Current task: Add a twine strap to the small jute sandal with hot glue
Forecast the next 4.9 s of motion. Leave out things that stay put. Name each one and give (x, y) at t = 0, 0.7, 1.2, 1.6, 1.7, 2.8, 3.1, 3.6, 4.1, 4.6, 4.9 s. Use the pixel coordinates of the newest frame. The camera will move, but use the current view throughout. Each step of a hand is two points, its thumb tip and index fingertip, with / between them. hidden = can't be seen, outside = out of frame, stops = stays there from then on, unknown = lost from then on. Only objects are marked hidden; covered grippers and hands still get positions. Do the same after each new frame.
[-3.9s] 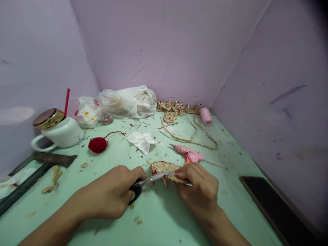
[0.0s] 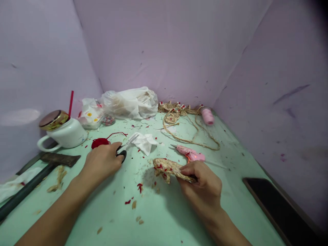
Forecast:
black-handled scissors: (126, 147) (118, 150) stops
small jute sandal: (173, 170) (163, 180) (163, 180) (164, 187) (164, 189) (164, 177) (172, 185) (165, 190) (163, 192) (163, 193) (162, 195)
left hand: (121, 154)/(121, 149) (150, 166)/(152, 160) (156, 173)/(155, 165) (158, 174)/(158, 169) (159, 176)/(159, 171) (153, 171)/(153, 167) (152, 189)/(159, 182) (155, 178)/(158, 181) (157, 181)/(161, 186) (158, 183)/(159, 189) (157, 181)/(159, 184)
right hand: (182, 170)/(183, 177) (164, 177)/(168, 167) (165, 178)/(164, 167) (164, 177)/(164, 178) (165, 178)/(166, 181) (171, 183)/(171, 179) (172, 174)/(173, 172) (164, 179)/(167, 174) (162, 181)/(169, 178) (162, 184)/(169, 181) (164, 184)/(169, 182)

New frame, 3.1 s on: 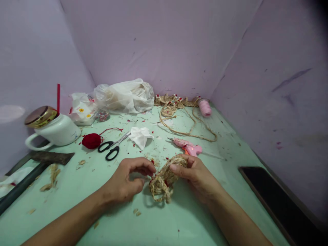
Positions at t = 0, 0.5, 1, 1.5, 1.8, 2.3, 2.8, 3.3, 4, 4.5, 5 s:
small jute sandal: (167, 178) (160, 183) (159, 185) (158, 187) (157, 188) (158, 191) (158, 191) (162, 187) (163, 185) (163, 175) (163, 172)
left hand: (147, 183)/(154, 176) (150, 172)/(153, 174) (153, 175)/(157, 180) (153, 177)/(154, 182) (152, 175)/(154, 177) (153, 177)/(155, 178) (149, 185)/(151, 185) (139, 199)/(144, 201) (149, 187)/(153, 187) (145, 167)/(148, 149) (147, 170)/(155, 162)
right hand: (167, 167)/(169, 165) (159, 173)/(162, 168) (156, 174)/(165, 171) (157, 177)/(164, 174) (159, 178)/(164, 175) (159, 177)/(164, 173) (159, 178)/(164, 175) (161, 175)/(165, 172) (163, 166)/(169, 166) (170, 159)/(173, 159) (168, 165)/(172, 148)

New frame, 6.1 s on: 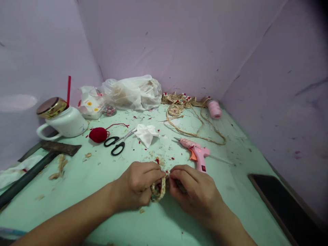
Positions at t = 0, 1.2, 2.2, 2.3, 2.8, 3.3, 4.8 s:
small jute sandal: (161, 186) (168, 177) (164, 174) (163, 173) (162, 171) (162, 172) hidden
pink hot glue gun: (197, 150) (197, 150) (199, 151) (202, 149) (213, 180) (205, 185) (200, 186)
left hand: (152, 182)/(167, 179) (155, 172)/(165, 170) (156, 166)/(159, 162) stops
right hand: (173, 178)/(169, 179) (230, 166)/(226, 162) (197, 160)/(201, 166) (203, 161)/(203, 161) (210, 194)/(202, 187) (201, 201)/(195, 189) (200, 200)/(191, 192)

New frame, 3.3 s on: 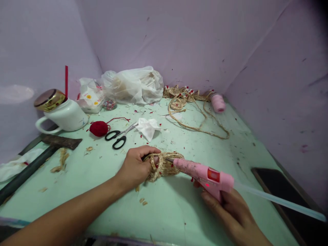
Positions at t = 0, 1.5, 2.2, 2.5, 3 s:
pink hot glue gun: (208, 178) (202, 179) (210, 180) (214, 180) (210, 185)
right hand: (204, 194)/(198, 182) (204, 192)/(194, 185) (208, 195)/(203, 190) (209, 194)/(203, 185) (205, 198)/(196, 185)

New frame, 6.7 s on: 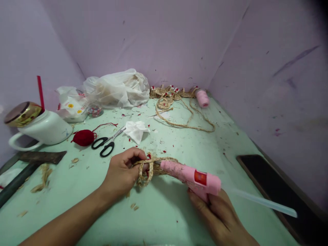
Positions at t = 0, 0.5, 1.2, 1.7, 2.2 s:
right hand: (193, 195)/(191, 195) (192, 196)/(194, 205) (190, 198)/(186, 186) (193, 197)/(189, 187) unknown

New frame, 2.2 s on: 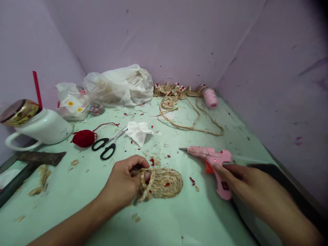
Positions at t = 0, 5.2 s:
small jute sandal: (160, 184) (162, 177)
left hand: (150, 174)/(147, 171) (156, 185)/(156, 181)

